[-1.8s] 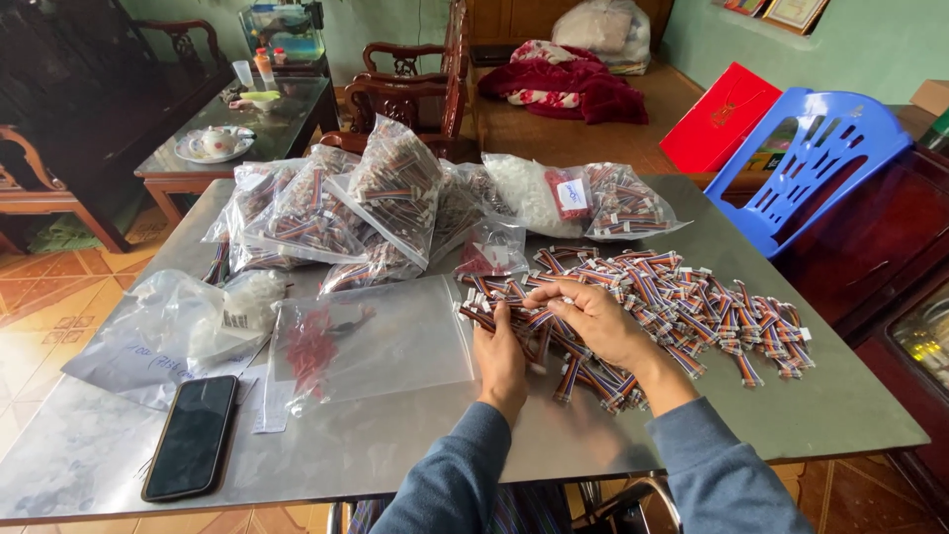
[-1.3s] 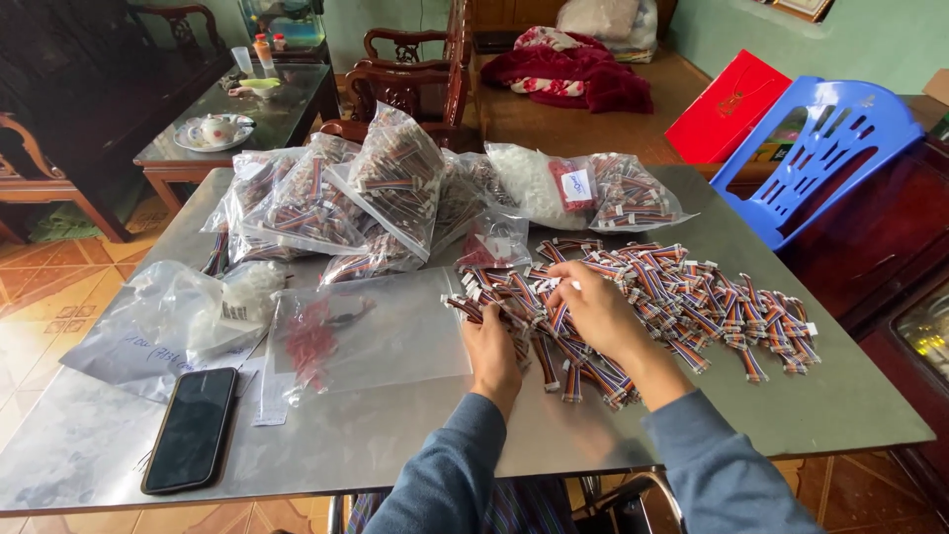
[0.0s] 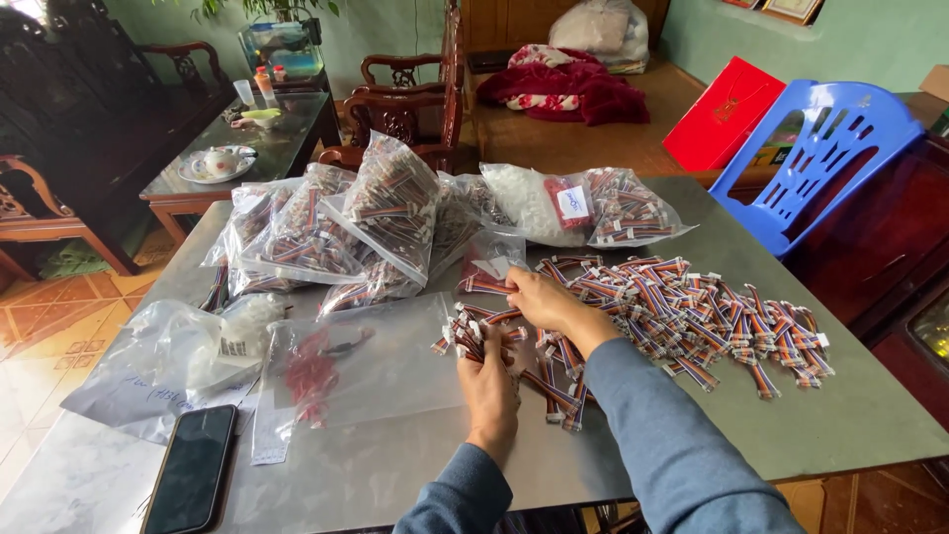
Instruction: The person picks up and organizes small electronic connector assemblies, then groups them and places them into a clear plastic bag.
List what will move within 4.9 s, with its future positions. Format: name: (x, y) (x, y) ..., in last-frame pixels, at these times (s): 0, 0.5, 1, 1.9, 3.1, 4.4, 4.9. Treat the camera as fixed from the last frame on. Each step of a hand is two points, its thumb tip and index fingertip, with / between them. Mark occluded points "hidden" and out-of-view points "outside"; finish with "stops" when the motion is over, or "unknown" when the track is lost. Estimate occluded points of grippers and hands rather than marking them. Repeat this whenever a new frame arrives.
left hand: (491, 329)/(505, 341) (479, 335)/(494, 362) (474, 342)/(496, 354) (481, 337)/(494, 350) (481, 330)/(497, 360) (487, 334)/(501, 342) (505, 341)/(489, 339)
right hand: (513, 297)/(512, 297) (513, 326)/(501, 318) (492, 312)/(493, 312) (477, 304)/(486, 300) (522, 296)/(529, 300) (555, 308)/(594, 278) (556, 307)/(585, 291)

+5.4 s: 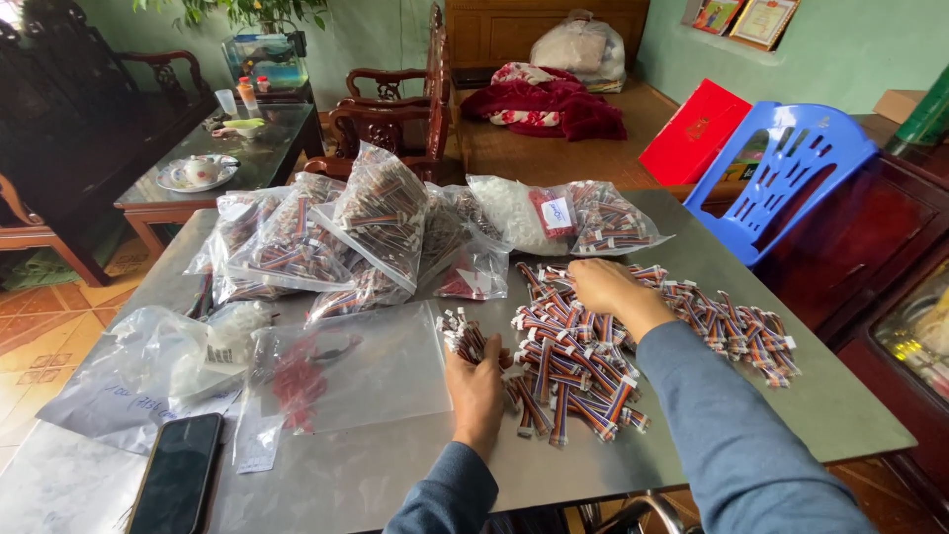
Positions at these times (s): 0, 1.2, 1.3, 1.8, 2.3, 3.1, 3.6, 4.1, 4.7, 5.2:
bundle of multicolored connector cables: (467, 341) (456, 344) (457, 345) (464, 355) (480, 351) (519, 346) (513, 358) (516, 353) (497, 371) (515, 370)
left hand: (491, 339)/(482, 343) (479, 335)/(490, 339) (477, 333)/(486, 338) (473, 333)/(476, 347) (509, 352)/(501, 352) (534, 377)/(519, 363) (552, 359)/(533, 350) (549, 348)/(535, 350) (512, 364)/(517, 362) (547, 383)/(536, 357)
right hand: (579, 279)/(581, 286) (561, 336)/(563, 302) (569, 360)/(594, 325) (531, 403)/(545, 360) (616, 407)/(657, 394) (581, 386)/(602, 362) (610, 358)/(619, 339) (546, 387)/(537, 352) (521, 322)/(515, 338) (528, 301)/(521, 287)

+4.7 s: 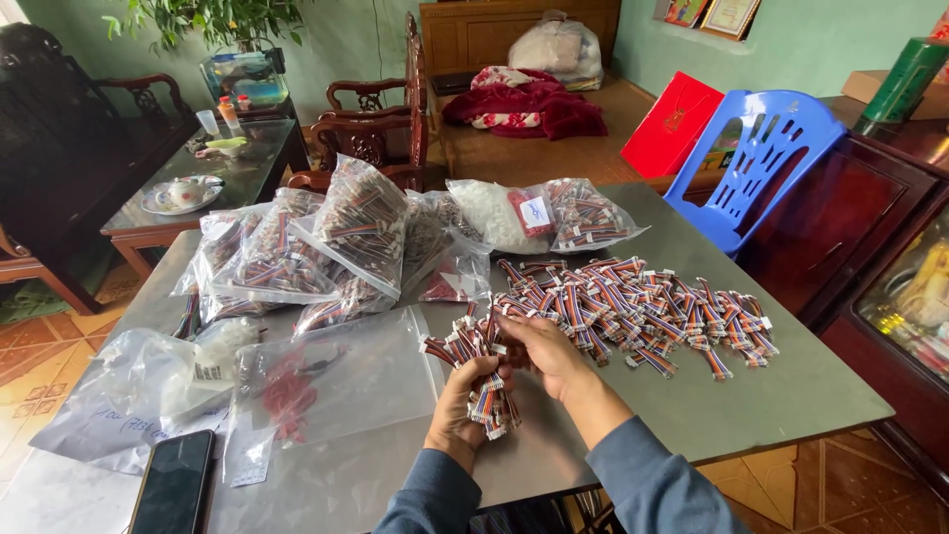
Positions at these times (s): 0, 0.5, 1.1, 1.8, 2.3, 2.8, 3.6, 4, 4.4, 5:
bundle of multicolored connector cables: (480, 365) (496, 362) (490, 357) (501, 359) (509, 364) (502, 367) (539, 368) (553, 379) (564, 388) (564, 398)
left hand: (495, 358)/(499, 355) (527, 373)/(517, 349) (526, 364)/(514, 351) (540, 375)/(528, 356) (558, 375)/(529, 341) (536, 368)/(506, 318) (542, 395)/(523, 349) (573, 413)/(523, 334) (532, 336)/(499, 319) (406, 369)/(404, 364)
right hand: (499, 316)/(496, 332) (505, 295)/(498, 282) (555, 275)/(551, 266) (586, 266)/(581, 259) (531, 344)/(517, 332) (476, 389)/(469, 321) (520, 376)/(511, 346) (525, 373)/(508, 351) (547, 361)/(542, 370) (536, 367)/(535, 383)

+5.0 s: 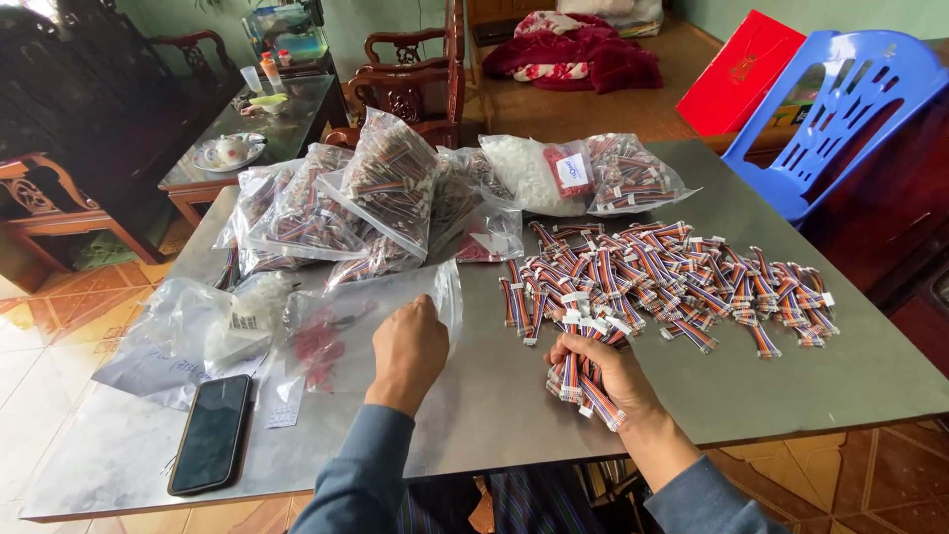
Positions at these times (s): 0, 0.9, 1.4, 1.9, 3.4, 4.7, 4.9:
bundle of multicolored connector cables: (587, 365) (540, 380) (520, 358) (456, 365) (403, 362) (408, 348) (408, 347)
clear plastic zip bag: (374, 329) (404, 313) (432, 329) (489, 380) (440, 360) stops
left hand: (430, 328)/(428, 323) (499, 404)/(511, 378) (504, 433)/(524, 409) (545, 463)/(570, 459) (416, 407)/(351, 348) (388, 392)/(379, 349) (390, 390)/(376, 346)
right hand: (560, 332)/(558, 348) (501, 375)/(493, 383) (481, 355)/(472, 350) (433, 332)/(442, 350) (446, 351)/(473, 343) (438, 347)/(436, 334) (444, 344)/(456, 344)

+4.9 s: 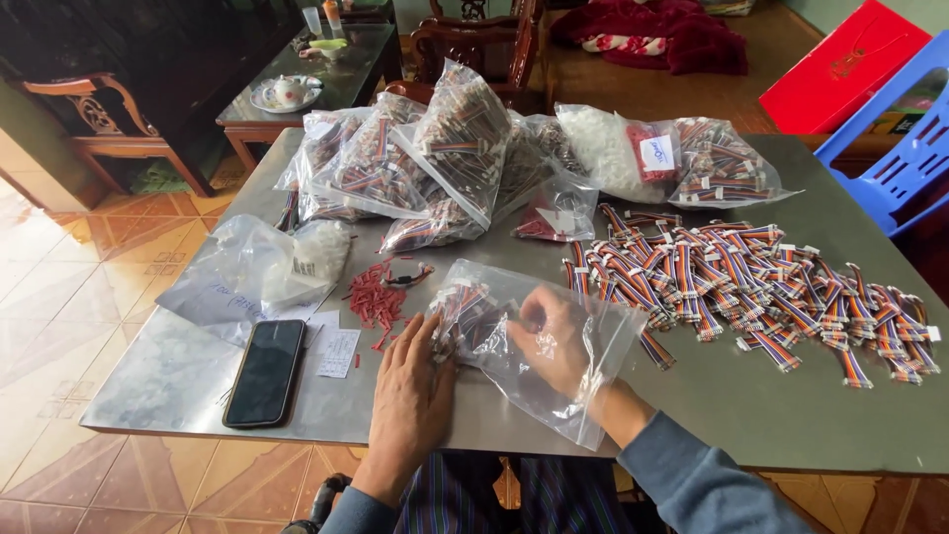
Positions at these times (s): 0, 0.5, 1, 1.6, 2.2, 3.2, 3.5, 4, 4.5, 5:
bundle of multicolored connector cables: (469, 322) (436, 316) (407, 307) stops
clear plastic zip bag: (534, 347) (514, 346) (479, 306) stops
smaller bundle of multicolored connector cables: hidden hidden hidden (615, 279) (612, 281) (578, 284) (585, 290) (595, 293) (605, 291) (614, 280)
left hand: (449, 364)/(439, 317) (436, 355)/(434, 314) (561, 438)/(552, 382) (637, 367)/(594, 326) (644, 298)/(604, 297) (581, 260)/(578, 267) (590, 265)/(586, 274) (595, 270)/(596, 276) (649, 278)/(626, 286) (642, 265)/(623, 265)
right hand: (507, 325)/(519, 326) (509, 342)/(496, 335) (573, 292)/(627, 253) (601, 308)/(643, 273) (640, 301)/(642, 274) (682, 377)/(701, 376) (660, 321)/(670, 316) (628, 320)/(625, 294) (625, 306)/(614, 300) (673, 294)/(660, 277)

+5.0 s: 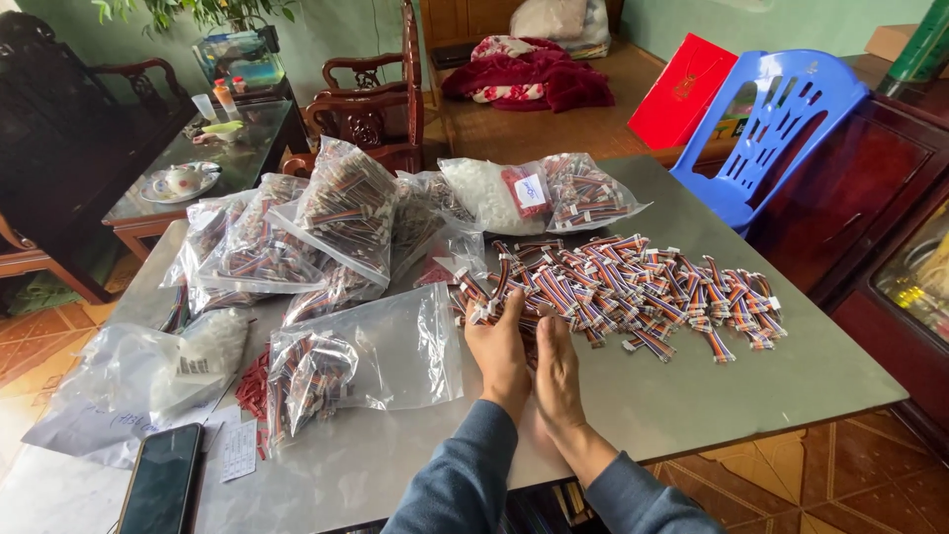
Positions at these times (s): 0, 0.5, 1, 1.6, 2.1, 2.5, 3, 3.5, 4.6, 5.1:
smaller bundle of multicolored connector cables: (501, 310) (525, 337) (504, 339) (458, 328) (461, 325) (462, 326) (460, 331) (454, 334) (463, 336) (455, 334)
left hand: (522, 292)/(508, 294) (550, 351)/(522, 307) (522, 335)/(509, 320) (472, 314)/(478, 323) (476, 319)/(475, 321) (482, 315)/(480, 315) (469, 311)/(476, 316) (457, 314)/(472, 315) (471, 316)/(479, 324) (472, 316)/(484, 336)
right hand: (547, 313)/(542, 299) (534, 308)/(540, 282) (523, 294)/(511, 289) (495, 321)/(517, 280) (526, 331)/(541, 304) (540, 299)/(547, 281) (500, 350)/(499, 324) (524, 340)/(538, 360) (504, 338)/(488, 311) (502, 325)/(504, 314)

